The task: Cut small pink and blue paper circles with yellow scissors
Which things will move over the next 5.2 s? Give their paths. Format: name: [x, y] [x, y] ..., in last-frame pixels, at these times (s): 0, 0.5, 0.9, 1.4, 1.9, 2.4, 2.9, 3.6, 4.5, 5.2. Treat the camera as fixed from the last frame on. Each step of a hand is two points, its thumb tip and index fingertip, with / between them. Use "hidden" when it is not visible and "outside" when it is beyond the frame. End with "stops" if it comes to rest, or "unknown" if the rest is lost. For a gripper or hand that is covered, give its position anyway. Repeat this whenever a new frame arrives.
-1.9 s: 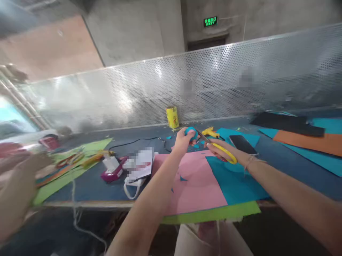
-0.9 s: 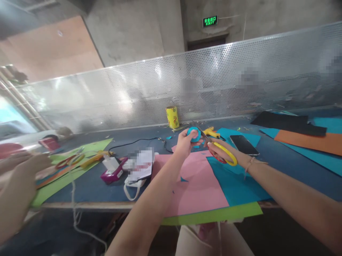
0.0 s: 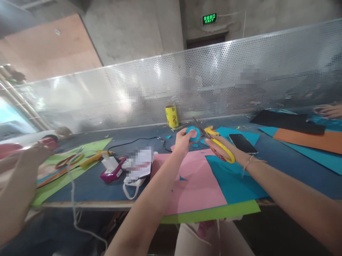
right hand: [202, 140]/[208, 145] [203, 141]/[206, 144] [202, 144]/[209, 148] [202, 145]/[211, 149] [202, 144]/[212, 149] [204, 141]/[209, 148] [204, 140]/[208, 149] [205, 139]/[211, 146] [205, 142]/[213, 150] [207, 140]/[214, 151]

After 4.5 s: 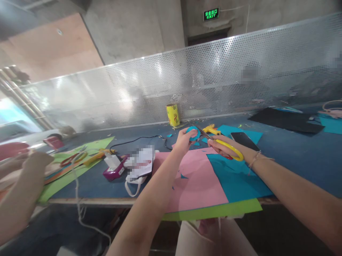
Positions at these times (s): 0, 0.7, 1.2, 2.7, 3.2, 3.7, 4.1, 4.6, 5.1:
left hand: [199, 131]/[192, 135] [200, 131]/[192, 135] [200, 131]/[193, 134] [200, 131]/[194, 134] [203, 131]/[198, 136] [203, 132]/[199, 137] [197, 130]/[192, 130] [200, 131]/[194, 129] [201, 128]/[195, 129]

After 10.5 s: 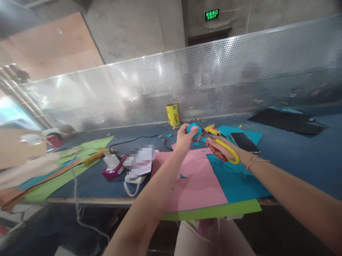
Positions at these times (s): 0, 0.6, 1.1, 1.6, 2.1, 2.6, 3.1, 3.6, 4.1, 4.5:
blue paper circle with pink center: [194, 130] [194, 130] [192, 128] [192, 130] [194, 132] [197, 135] [207, 166] [208, 169] [198, 133] [196, 131]
left hand: [200, 129]/[192, 130] [200, 129]/[192, 130] [197, 128]/[192, 127] [196, 130]/[193, 126] [196, 130]/[194, 130] [197, 133]/[197, 132] [202, 137]/[201, 142] [212, 180]/[209, 168] [203, 130]/[199, 133] [204, 130]/[199, 131]
right hand: [205, 139]/[211, 147] [206, 136]/[212, 146] [205, 137]/[210, 144] [204, 139]/[210, 145] [203, 139]/[208, 145] [208, 140]/[213, 147] [206, 139]/[219, 146] [206, 138]/[215, 145] [209, 134]/[214, 143] [206, 138]/[210, 144]

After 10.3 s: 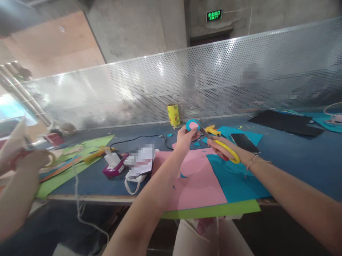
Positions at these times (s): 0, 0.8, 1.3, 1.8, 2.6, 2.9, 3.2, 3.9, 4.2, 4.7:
blue paper circle with pink center: [193, 126] [193, 127] [194, 128] [194, 129] [199, 132] [199, 133] [198, 132] [193, 129] stops
left hand: [200, 127]/[195, 128] [200, 126]/[196, 129] [200, 128]/[198, 131] [201, 127]/[198, 131] [206, 129]/[204, 137] [206, 129]/[205, 138] [205, 130]/[202, 134] [200, 129]/[194, 132] stops
right hand: [204, 141]/[211, 147] [203, 141]/[210, 147] [204, 139]/[210, 146] [204, 137]/[210, 146] [208, 137]/[214, 150] [208, 136]/[213, 149] [207, 134]/[212, 146] [205, 139]/[210, 146] stops

